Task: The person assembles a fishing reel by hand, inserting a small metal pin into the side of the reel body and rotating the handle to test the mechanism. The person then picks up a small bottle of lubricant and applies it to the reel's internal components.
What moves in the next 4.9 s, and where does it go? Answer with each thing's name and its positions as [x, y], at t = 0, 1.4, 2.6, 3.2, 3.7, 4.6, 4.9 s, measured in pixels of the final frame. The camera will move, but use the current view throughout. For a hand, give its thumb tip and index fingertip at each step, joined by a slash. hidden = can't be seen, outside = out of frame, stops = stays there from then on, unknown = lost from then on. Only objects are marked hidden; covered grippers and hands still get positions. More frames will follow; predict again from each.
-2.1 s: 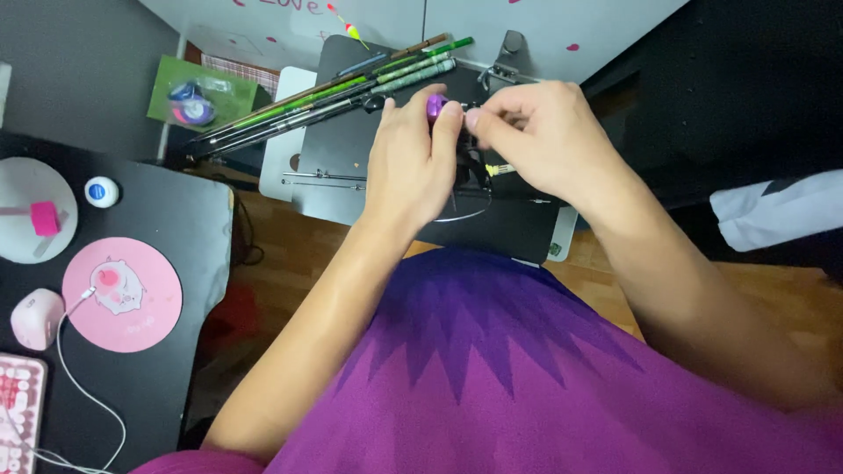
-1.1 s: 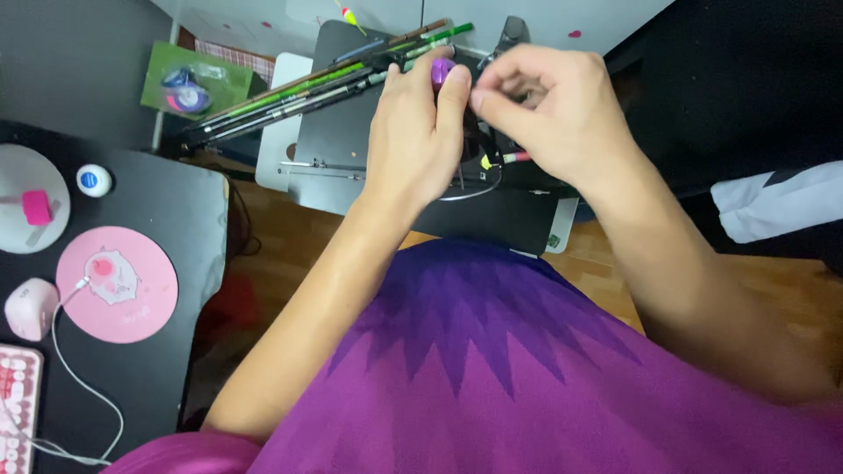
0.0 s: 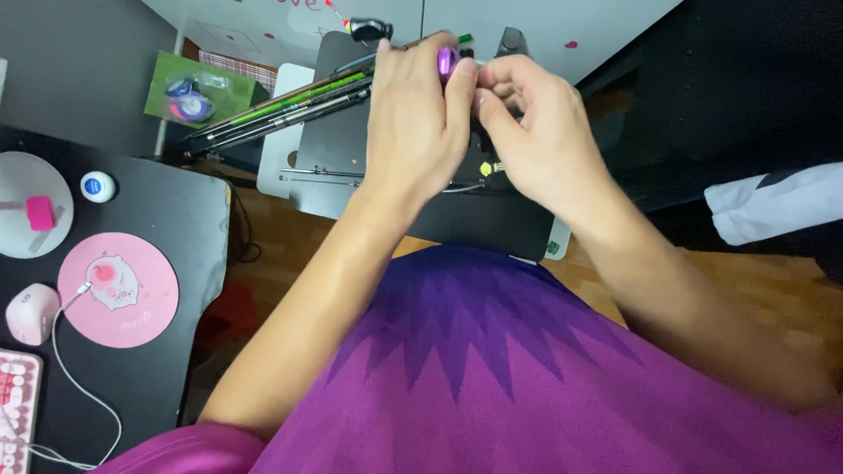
black and purple fishing reel: [461, 92] [475, 125] [474, 202] [498, 114] [464, 127] [512, 86] [516, 82]
left hand: [464, 65]/[454, 45] [488, 80]/[465, 84] [511, 148]/[512, 173] [482, 85]/[521, 106] [445, 106]/[467, 140] [463, 164]/[445, 175] [468, 160]/[450, 160]
right hand: [473, 101]/[473, 85] [488, 116]/[489, 135] [530, 201]/[541, 184] [547, 144]/[586, 69] [490, 171]/[509, 181] [551, 106]/[541, 156] [557, 103]/[533, 150]

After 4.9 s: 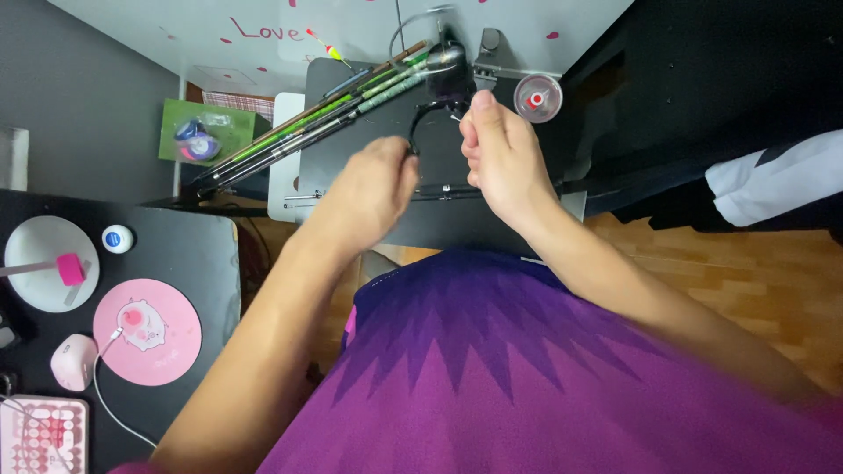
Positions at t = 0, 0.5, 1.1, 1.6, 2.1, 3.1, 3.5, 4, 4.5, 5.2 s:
black and purple fishing reel: [448, 79] [452, 101] [453, 131] [462, 141] [470, 138] [457, 132] [464, 115] [465, 137] stops
left hand: [416, 162]/[400, 163] [379, 148]/[378, 138] [380, 151]/[374, 140] [439, 218]/[435, 206] [412, 209]/[409, 197] [425, 186]/[417, 177] [412, 195]/[407, 185] [392, 160]/[385, 148] [442, 193]/[433, 179] [418, 170]/[411, 156]
right hand: [488, 94]/[475, 143] [508, 99]/[494, 158] [503, 99]/[501, 159] [492, 105]/[495, 160] [523, 88]/[522, 149] [486, 89]/[493, 144] [512, 66]/[516, 129] [507, 91]/[519, 150] [504, 92]/[514, 148] [492, 81]/[501, 140]

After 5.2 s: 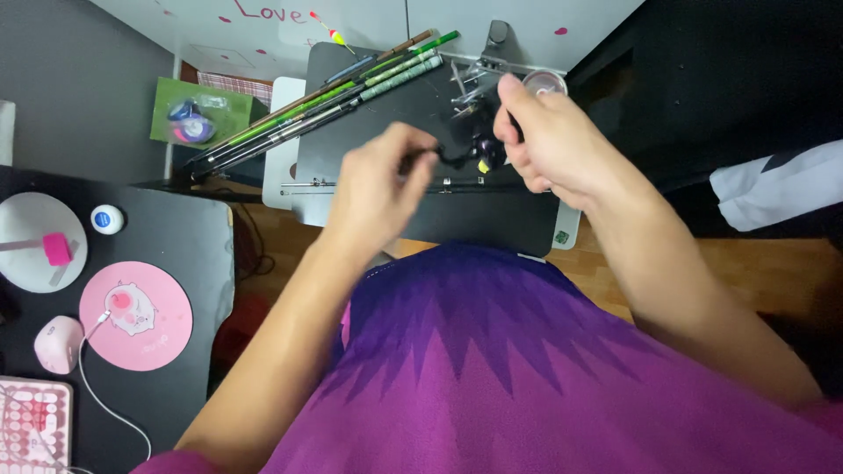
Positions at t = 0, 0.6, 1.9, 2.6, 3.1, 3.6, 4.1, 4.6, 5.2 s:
black and purple fishing reel: [479, 124] [484, 114] [475, 104] [387, 155] [327, 175] [327, 157] [348, 143] [358, 118] [365, 118]
left hand: [430, 160]/[424, 145] [451, 168]/[444, 155] [416, 112]/[419, 127] [365, 119]/[372, 114] [301, 135]/[309, 131] [307, 118]/[312, 115] [336, 111]/[340, 106] [355, 90]/[356, 84] [385, 101]/[366, 89]
right hand: [511, 73]/[516, 133] [533, 63]/[530, 127] [539, 72]/[518, 146] [389, 217]/[388, 210] [451, 207]/[454, 212] [462, 145]/[472, 134] [474, 116]/[478, 109] [470, 123]/[474, 122] [426, 68]/[430, 62]

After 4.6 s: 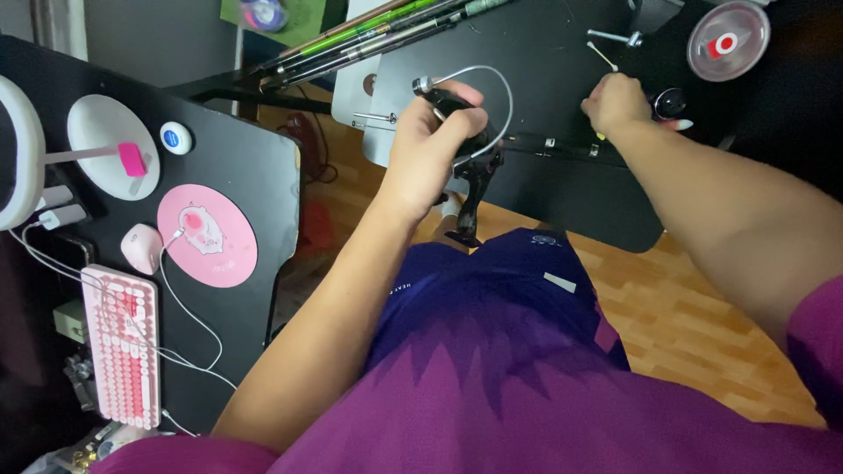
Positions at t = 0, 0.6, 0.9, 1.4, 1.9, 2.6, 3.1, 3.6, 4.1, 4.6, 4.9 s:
black and purple fishing reel: [474, 147] [491, 173] [532, 203] [612, 211] [617, 170] [629, 230] [603, 277] [625, 296] [625, 256] [606, 165] [564, 197]
small white toothed washer: hidden hidden hidden hidden hidden outside [776, 284] outside outside [670, 444] [632, 384]
left hand: [477, 114]/[479, 99] [524, 159]/[500, 133] [560, 151]/[557, 150] [606, 215]/[624, 130] [585, 186]/[616, 99] [597, 257]/[675, 110] [583, 302]/[687, 189] [608, 331]/[717, 186] [603, 290]/[676, 146] [592, 177]/[594, 92] [585, 235]/[560, 144]
right hand: [592, 104]/[599, 103] [580, 85]/[586, 74] [586, 107]/[584, 94] [712, 16]/[700, 7] outside [835, 175]/[770, 166] outside [747, 283]/[731, 205] [714, 283]/[718, 239] [696, 227]/[716, 182] [611, 230]/[618, 193]

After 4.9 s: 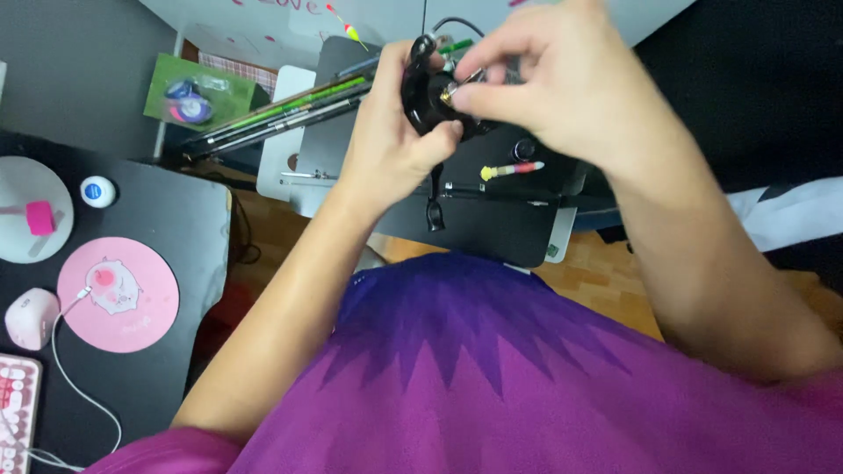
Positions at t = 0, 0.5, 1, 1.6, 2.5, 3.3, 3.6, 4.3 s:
black and purple fishing reel: [437, 103] [425, 131] [420, 130] [376, 139] [388, 132] [410, 129] [406, 129] [402, 130]
small white toothed washer: [453, 91] hidden hidden hidden [399, 123] hidden hidden hidden
left hand: [456, 129]/[428, 65] [448, 158]/[419, 90] [446, 157]/[418, 88] [406, 157]/[369, 102] [410, 150]/[372, 95] [408, 125]/[384, 110] [403, 124]/[385, 121] [400, 130]/[374, 127]
right hand: [462, 99]/[462, 77] [451, 129]/[453, 109] [447, 130]/[452, 111] [399, 141]/[400, 113] [422, 105]/[426, 92] [563, 203]/[565, 219] [568, 211]/[566, 223] [561, 205]/[560, 216]

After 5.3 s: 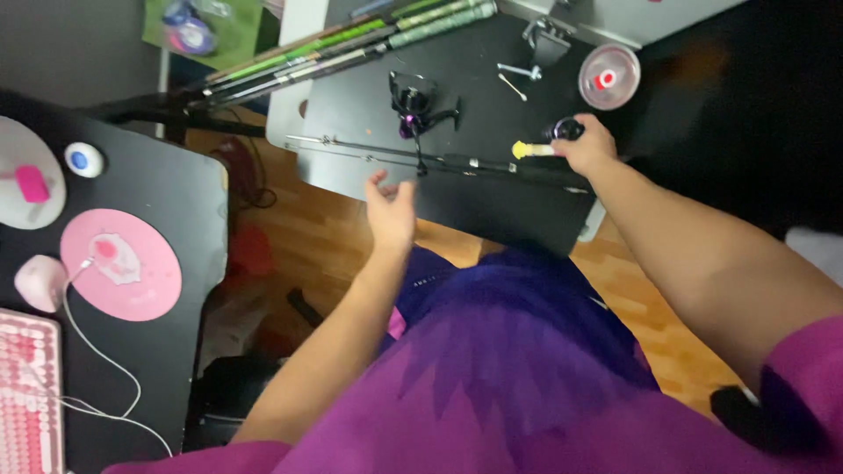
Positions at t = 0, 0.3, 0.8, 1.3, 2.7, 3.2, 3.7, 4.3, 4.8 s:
black and purple reel spool: [568, 129] [560, 130] [570, 127] [582, 117] [578, 75] [432, 175] [336, 145] hidden hidden
red, white and yellow lubricant tube: [539, 150] [539, 150] [539, 150] [547, 124] [589, 120] [562, 64] [527, 17] [403, 24] [386, 58]
black drag knob: hidden hidden hidden hidden hidden hidden [623, 77] [537, 133] [517, 145]
left hand: [409, 182]/[382, 172] [424, 174]/[400, 164] [473, 151]/[452, 136] [540, 143]/[550, 111] [569, 150]/[543, 81] [505, 165]/[470, 132] [398, 115]/[366, 89] [317, 71]/[354, 91] [320, 53]/[355, 86]
right hand: [552, 145]/[577, 115] [546, 148]/[570, 117] [554, 140]/[577, 121] [568, 121]/[580, 115] [627, 51]/[610, 75] [712, 34]/[595, 72] [671, 38]/[602, 16] [515, 161]/[519, 140] [520, 147]/[529, 137]

